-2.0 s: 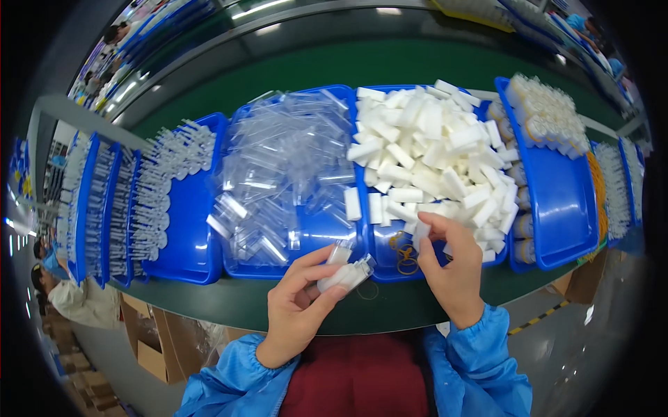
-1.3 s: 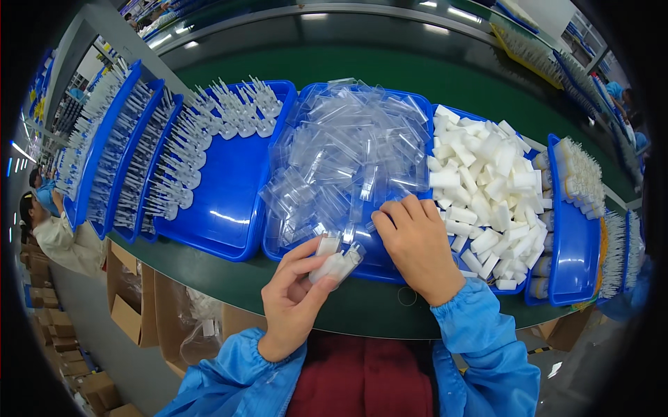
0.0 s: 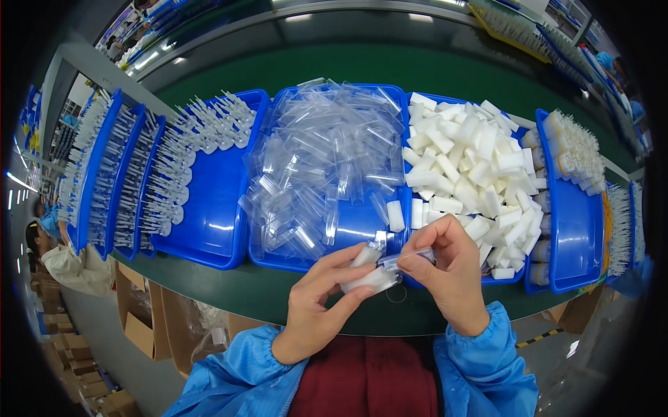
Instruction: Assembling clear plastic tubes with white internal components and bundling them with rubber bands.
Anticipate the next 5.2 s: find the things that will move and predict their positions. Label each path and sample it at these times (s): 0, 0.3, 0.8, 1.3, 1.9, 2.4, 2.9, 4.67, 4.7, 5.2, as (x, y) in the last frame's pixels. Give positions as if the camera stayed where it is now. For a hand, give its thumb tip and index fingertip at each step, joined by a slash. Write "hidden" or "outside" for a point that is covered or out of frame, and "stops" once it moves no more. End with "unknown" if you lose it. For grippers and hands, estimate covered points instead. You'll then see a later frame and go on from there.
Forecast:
white and clear tube assembly: (371, 273) (372, 275) (372, 275) (381, 258) (382, 288) (365, 307) (339, 276) (312, 267) (303, 255) (371, 292)
clear plastic tube: (407, 259) (410, 265) (390, 278) hidden hidden hidden hidden hidden hidden hidden
yellow rubber band: hidden hidden hidden hidden hidden hidden (411, 259) (382, 294) (392, 302) (402, 276)
left hand: (368, 291)/(369, 265) (367, 291)/(370, 267) (370, 283)/(375, 271) (370, 282)/(374, 250) (387, 301)/(401, 287) (388, 330)/(387, 319) (381, 287)/(368, 270) (361, 296)/(350, 272) (345, 287)/(333, 265) (401, 305)/(390, 251)
right hand: (400, 260)/(420, 242) (402, 261)/(423, 251) (391, 276)/(417, 256) (382, 277)/(407, 234) (375, 315)/(387, 263) (399, 324)/(403, 281) (423, 267)/(429, 257) (450, 339)/(438, 292) (476, 361)/(441, 314) (419, 270)/(435, 202)

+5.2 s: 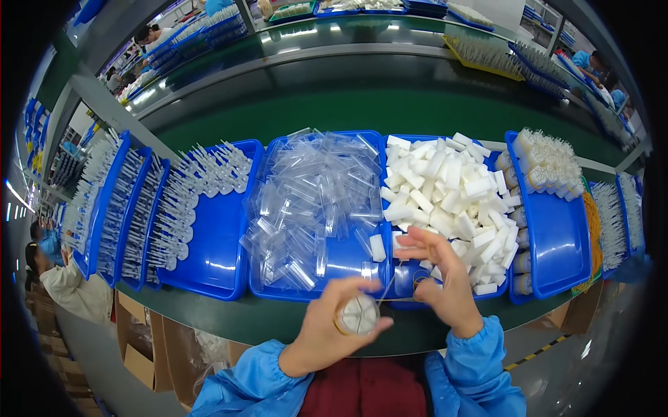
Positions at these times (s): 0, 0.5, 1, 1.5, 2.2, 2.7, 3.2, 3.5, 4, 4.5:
white and clear tube assembly: (357, 314) (357, 314) (369, 307) (391, 298) (392, 295) (393, 320) (394, 320) (414, 309) (390, 316) (397, 328)
yellow rubber band: (384, 298) (359, 364) (389, 307) (384, 305) (378, 298) (381, 330) (381, 329) (399, 310) (387, 319) (392, 324)
left hand: (386, 324)/(371, 277) (350, 329)/(371, 320) (390, 316)/(364, 255) (381, 338)/(369, 276) (372, 331)/(361, 279) (372, 361)/(372, 295) (373, 360)/(371, 298) (384, 341)/(388, 277) (388, 352)/(380, 282) (388, 356)/(385, 298)
right hand: (397, 291)/(409, 232) (391, 393)/(362, 380) (371, 341)/(379, 274) (378, 332)/(390, 303) (395, 335)/(396, 271) (393, 362)/(395, 300) (392, 355)/(393, 297) (427, 310)/(407, 286) (414, 327)/(414, 283) (399, 348)/(406, 299)

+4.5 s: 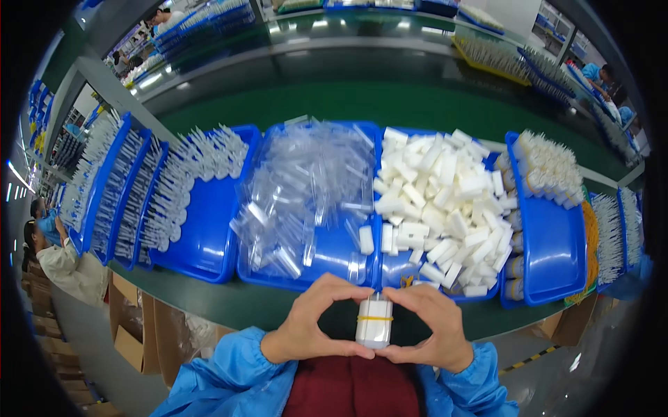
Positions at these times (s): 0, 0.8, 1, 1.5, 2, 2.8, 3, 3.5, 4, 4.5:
white and clear tube assembly: (374, 321) (505, 262) (586, 226) (579, 218) (570, 210) stops
yellow rubber band: (374, 318) (491, 263) hidden hidden hidden hidden hidden hidden hidden hidden
white pronged plastic base: hidden hidden hidden hidden hidden (174, 232) (183, 247) (327, 297) (348, 288) (330, 286)
white foam insert: hidden hidden hidden hidden hidden (433, 261) (435, 260) (387, 261) (361, 297) (340, 281)
left hand: (368, 350)/(368, 291) (371, 323)/(381, 277) (357, 301)/(362, 268) (277, 279)/(275, 253) (200, 231)/(200, 222) (185, 240)/(181, 232) (190, 252)/(185, 243) (320, 321)/(323, 311) (340, 309)/(346, 297) (325, 305)/(329, 296)
right hand: (381, 344)/(389, 293) (496, 278)/(516, 249) (582, 224)/(592, 217) (557, 228)/(563, 211) (420, 256)/(412, 239) (435, 262)/(436, 242) (439, 262)/(442, 243) (395, 255)/(393, 238) (377, 295)/(369, 272) (368, 245)/(371, 231)

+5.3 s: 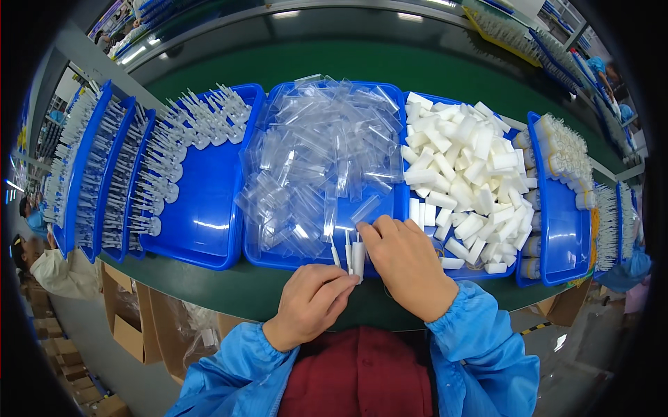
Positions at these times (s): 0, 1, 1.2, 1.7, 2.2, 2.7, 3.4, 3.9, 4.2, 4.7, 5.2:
white pronged plastic base: (349, 263) (367, 276) (370, 283) (366, 266) (371, 264) (392, 281) (386, 283) (386, 290) (380, 280) (373, 265) (383, 271)
white foam insert: (358, 259) hidden hidden (375, 263) (380, 262) (403, 282) hidden hidden hidden hidden hidden
white foam insert: hidden (379, 274) (381, 281) (367, 261) (371, 259) (389, 276) hidden hidden hidden hidden hidden
white foam insert: hidden hidden hidden hidden hidden (418, 236) (400, 271) (391, 286) (374, 268) (363, 260) (371, 264)
white foam insert: (452, 263) (452, 263) (452, 263) (452, 263) (452, 263) (452, 263) (452, 263) (452, 263) (452, 263) (444, 266) (438, 241)
left hand: (345, 285)/(353, 279) (352, 298)/(365, 289) (358, 301)/(363, 286) (358, 290)/(370, 282) (359, 290)/(374, 280) (372, 320)/(393, 301) (358, 318)/(388, 304) (367, 307)/(374, 296) (364, 302)/(371, 292) (364, 293)/(380, 283) (365, 306)/(386, 291)
right hand: (380, 250)/(375, 238) (386, 280)/(373, 259) (385, 284)/(384, 259) (426, 222)/(425, 207) (444, 216)/(441, 206) (423, 236)/(422, 217) (410, 264)/(404, 246) (398, 289)/(391, 270) (414, 274)/(414, 250) (456, 268)/(450, 263) (441, 239)/(451, 230)

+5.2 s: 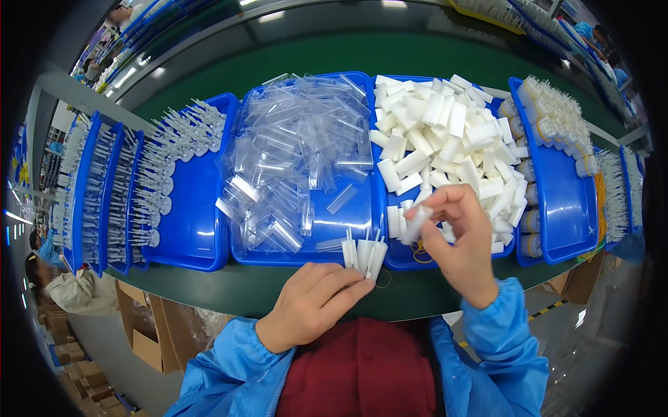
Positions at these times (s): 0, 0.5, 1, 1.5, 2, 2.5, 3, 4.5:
white pronged plastic base: (363, 261) (367, 265) (358, 269) (350, 256) (356, 255) (366, 274) (360, 265) (343, 260)
white foam insert: (415, 224) (382, 255) (362, 269) (361, 253) (368, 253) (381, 272) hidden hidden
white foam insert: (394, 221) (394, 221) (394, 221) (390, 219) (400, 235) (390, 225) (365, 262) hidden
clear plastic tube: (330, 245) (330, 245) (330, 245) (330, 245) (330, 245) (330, 245) (330, 245) (380, 242)
left hand: (349, 298)/(367, 281) (350, 301)/(368, 283) (341, 285)/(342, 275) (347, 288)/(360, 272) (338, 286)/(365, 273) (350, 312)/(379, 295) (344, 300)/(366, 285) (340, 282)/(344, 251)
right hand: (419, 222)/(428, 212) (398, 245)/(396, 233) (377, 266)/(370, 251) (388, 233)/(396, 214) (400, 237)/(399, 219) (398, 230)/(403, 210) (381, 266)/(370, 252) (375, 245)/(396, 218)

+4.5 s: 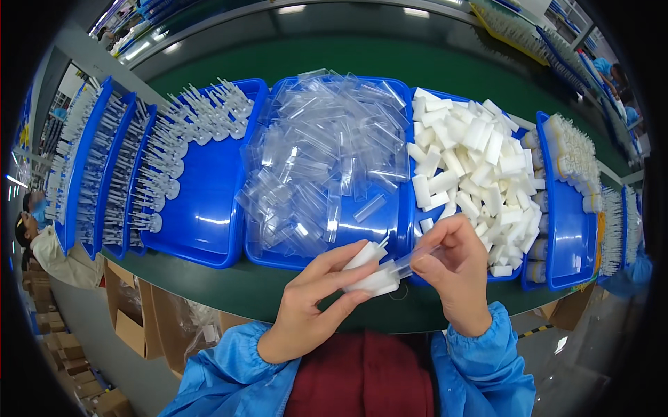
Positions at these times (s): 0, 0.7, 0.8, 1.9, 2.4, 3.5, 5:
white pronged plastic base: (371, 271) (377, 272) (377, 271) (350, 268) (359, 272) (373, 279) (351, 268)
clear plastic tube: (414, 257) (415, 272) (415, 276) hidden hidden hidden hidden
clear plastic tube: (369, 207) (369, 207) (369, 207) (370, 208) (415, 224) (396, 263) hidden
left hand: (365, 293)/(374, 262) (375, 289)/(382, 266) (376, 287)/(382, 265) (339, 289)/(341, 260) (350, 290)/(355, 265) (348, 298)/(345, 276) (347, 289)/(349, 264)
right hand: (409, 261)/(430, 235) (392, 276)/(420, 259) (392, 275)/(422, 262) (391, 233)/(380, 216) (398, 244)/(414, 205) (402, 271)/(415, 243) (411, 228)/(414, 193)

